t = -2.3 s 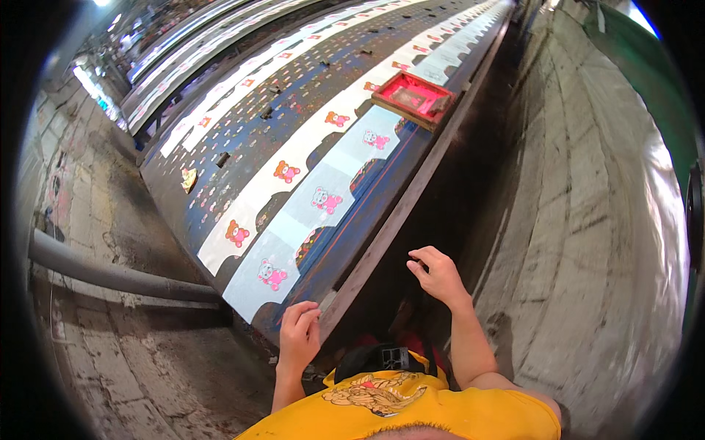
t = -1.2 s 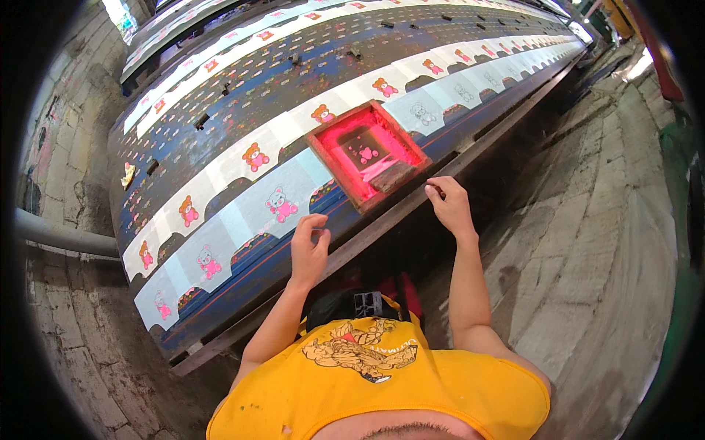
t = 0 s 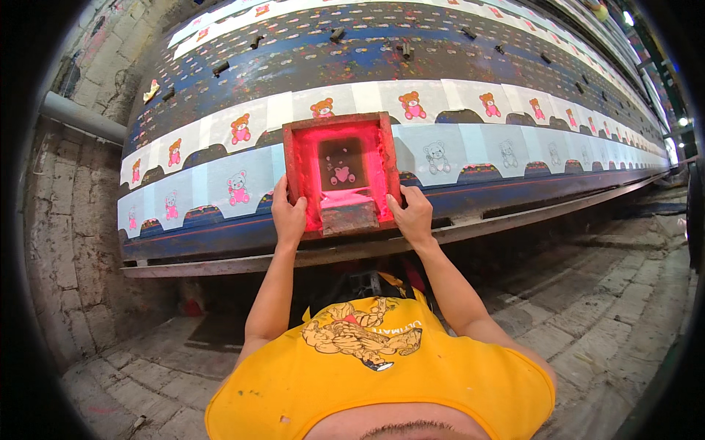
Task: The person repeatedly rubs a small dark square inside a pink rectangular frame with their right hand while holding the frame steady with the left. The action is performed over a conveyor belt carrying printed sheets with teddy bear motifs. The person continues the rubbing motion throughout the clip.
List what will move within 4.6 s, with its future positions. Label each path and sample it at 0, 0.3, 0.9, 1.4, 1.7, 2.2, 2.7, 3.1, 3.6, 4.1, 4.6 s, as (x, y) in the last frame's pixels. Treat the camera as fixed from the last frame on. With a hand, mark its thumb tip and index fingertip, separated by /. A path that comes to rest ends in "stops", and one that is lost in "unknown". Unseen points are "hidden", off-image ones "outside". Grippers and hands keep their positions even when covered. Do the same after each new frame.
wooden screen-printing frame with pink ink: (342, 174) (371, 167) (431, 165) (431, 166) (427, 167) (427, 166) (428, 166) (429, 166) (426, 166) (479, 156) (498, 160)
small dark wooden squeegee: (349, 217) (381, 208) (435, 202) (435, 202) (435, 203) (436, 186) (428, 147) (431, 163) (440, 201) (482, 190) (500, 192)
left hand: (301, 199)/(289, 175) (330, 191)/(316, 164) (389, 184)/(375, 160) (388, 185)/(375, 162) (389, 186)/(376, 162) (390, 186)/(377, 161) (392, 187)/(379, 162) (391, 188)/(378, 164) (390, 186)/(376, 162) (443, 175)/(431, 149) (465, 176)/(446, 152)
right hand: (389, 196)/(399, 186) (418, 187)/(427, 179) (470, 184)/(476, 176) (469, 185)/(478, 174) (451, 223)/(452, 203) (455, 194)/(450, 185) (439, 150)/(436, 143) (442, 169)/(438, 161) (458, 199)/(466, 181) (513, 175)/(516, 167) (527, 179)/(528, 173)

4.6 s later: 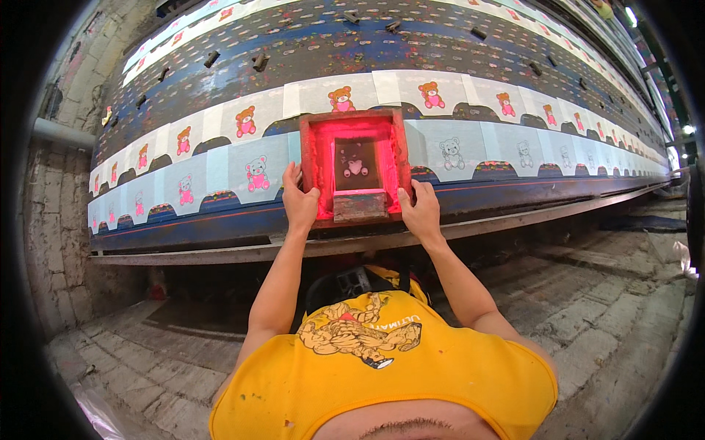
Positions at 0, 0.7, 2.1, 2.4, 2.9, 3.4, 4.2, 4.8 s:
wooden screen-printing frame with pink ink: (356, 167) (358, 168) (358, 166) (392, 161) (440, 161) stops
small dark wooden squeegee: (359, 206) (357, 199) (362, 208) (400, 203) (455, 198) (455, 198) (455, 198) (452, 193)
left hand: (315, 188)/(292, 163) (315, 188)/(302, 164) (316, 189)/(303, 164) (351, 183)/(338, 157) (399, 178)/(386, 154) (401, 179)/(387, 156) stops
right hand: (400, 190)/(411, 181) (368, 208)/(364, 195) (390, 190)/(408, 179) (433, 181)/(444, 175) (476, 182)/(482, 174) (475, 191)/(479, 177) (477, 171)/(484, 154) (464, 198)/(458, 186)

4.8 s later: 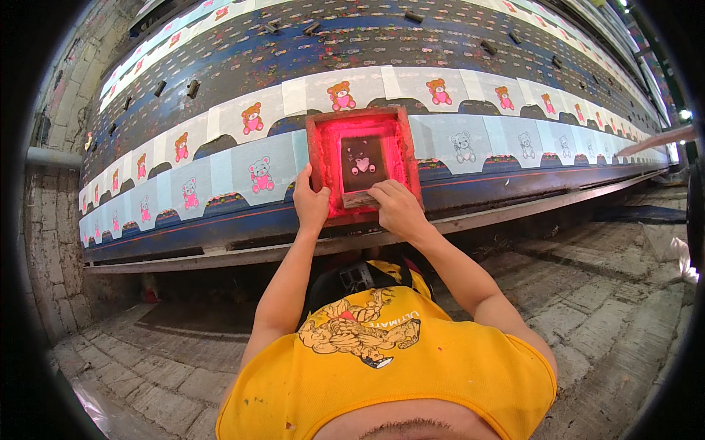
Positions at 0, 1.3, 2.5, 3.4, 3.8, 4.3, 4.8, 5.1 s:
wooden screen-printing frame with pink ink: (362, 166) (364, 164) (448, 155) (452, 158) (451, 155) (479, 147) (513, 151) (512, 152)
small dark wooden squeegee: (366, 199) (370, 204) (370, 204) (456, 123) (466, 188) (486, 184) (523, 184) (523, 184)
left hand: (323, 187)/(309, 165) (323, 185)/(309, 163) (414, 172)/(400, 150) (420, 177)/(407, 154) (418, 173)/(404, 151) (443, 165)/(434, 141) (483, 165)/(472, 145) (484, 167)/(473, 146)
right hand: (380, 204)/(372, 192) (408, 181)/(418, 172) (481, 198)/(489, 177) (466, 125)/(465, 123) (474, 197)/(475, 185) (513, 172)/(517, 163) (541, 171)/(542, 163) (541, 173)/(541, 165)

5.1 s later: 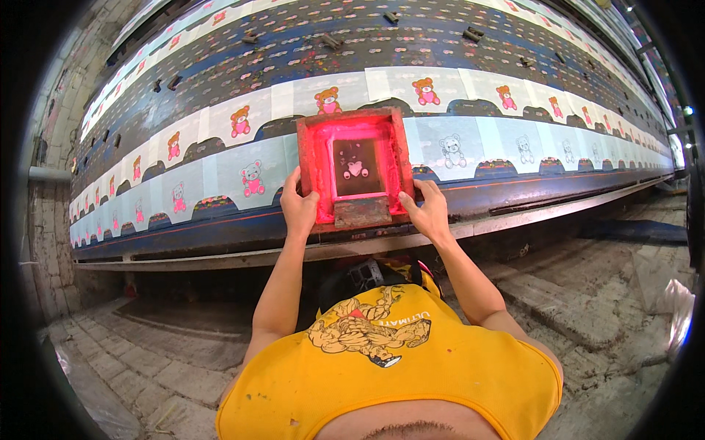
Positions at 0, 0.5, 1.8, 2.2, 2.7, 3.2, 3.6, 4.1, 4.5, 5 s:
wooden screen-printing frame with pink ink: (355, 169) (357, 169) (355, 169) (374, 162) (441, 158) (438, 159) (439, 160) (441, 159) (441, 160) (447, 158)
small dark wooden squeegee: (361, 212) (358, 204) (358, 211) (382, 206) (453, 197) (458, 197) (455, 190) (447, 128) (455, 187) (455, 198)
left hand: (313, 192)/(300, 169) (315, 191)/(302, 168) (316, 190)/(302, 167) (330, 186)/(316, 161) (402, 177)/(386, 153) (403, 177)/(387, 154) (402, 178)/(388, 154) (404, 178)/(390, 155) (405, 178)/(391, 156) (409, 176)/(395, 151)
right hand: (400, 195)/(414, 182) (368, 215)/(364, 200) (372, 213)/(378, 192) (422, 185)/(433, 175) (484, 178)/(489, 171) (473, 203)/(482, 183) (467, 198)/(462, 185) (457, 132)/(451, 126) (468, 194)/(462, 181) (490, 179)/(494, 173)

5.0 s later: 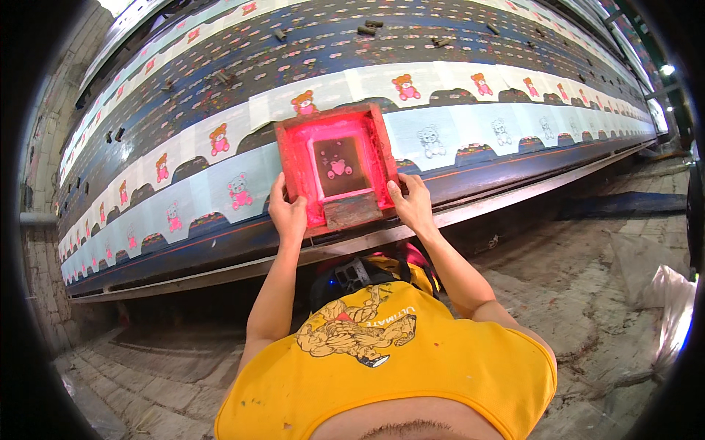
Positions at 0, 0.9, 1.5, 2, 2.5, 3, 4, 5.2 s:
wooden screen-printing frame with pink ink: (337, 169) (422, 152) (416, 154) (419, 153) (417, 154) (464, 139) (478, 144) (481, 143)
small dark wooden squeegee: (350, 210) (434, 188) (436, 188) (419, 115) (440, 189) (481, 175) (507, 170) (501, 174)
left hand: (301, 195)/(285, 173) (384, 174)/(367, 153) (382, 176)/(365, 156) (385, 175)/(369, 154) (385, 175)/(367, 156) (434, 160)/(418, 139) (454, 161)/(440, 142) (456, 160)/(443, 140)
right hand: (389, 183)/(400, 175) (466, 169)/(472, 158) (452, 189)/(447, 181) (431, 117)/(428, 115) (452, 198)/(451, 174) (503, 157)/(504, 150) (513, 180)/(509, 166) (511, 181)/(506, 167)

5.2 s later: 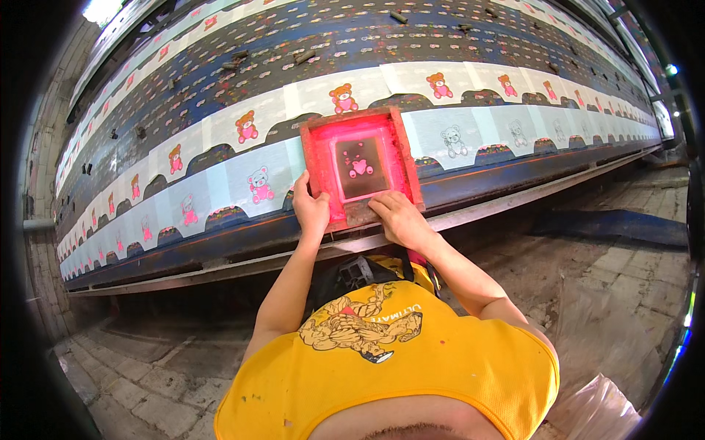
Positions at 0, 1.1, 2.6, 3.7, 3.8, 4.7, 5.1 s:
wooden screen-printing frame with pink ink: (360, 168) (443, 153) (442, 151) (505, 141) stops
small dark wooden squeegee: (369, 211) (453, 190) (455, 180) (525, 171) stops
left hand: (323, 192)/(306, 172) (408, 174)/(391, 152) (410, 173)/(395, 152) (478, 159)/(467, 138) stops
right hand: (381, 220)/(372, 203) (484, 171)/(486, 162) (470, 184)/(464, 173) (536, 158)/(537, 150) (537, 159)/(537, 151) (498, 135)/(508, 93) (500, 139)/(508, 97)

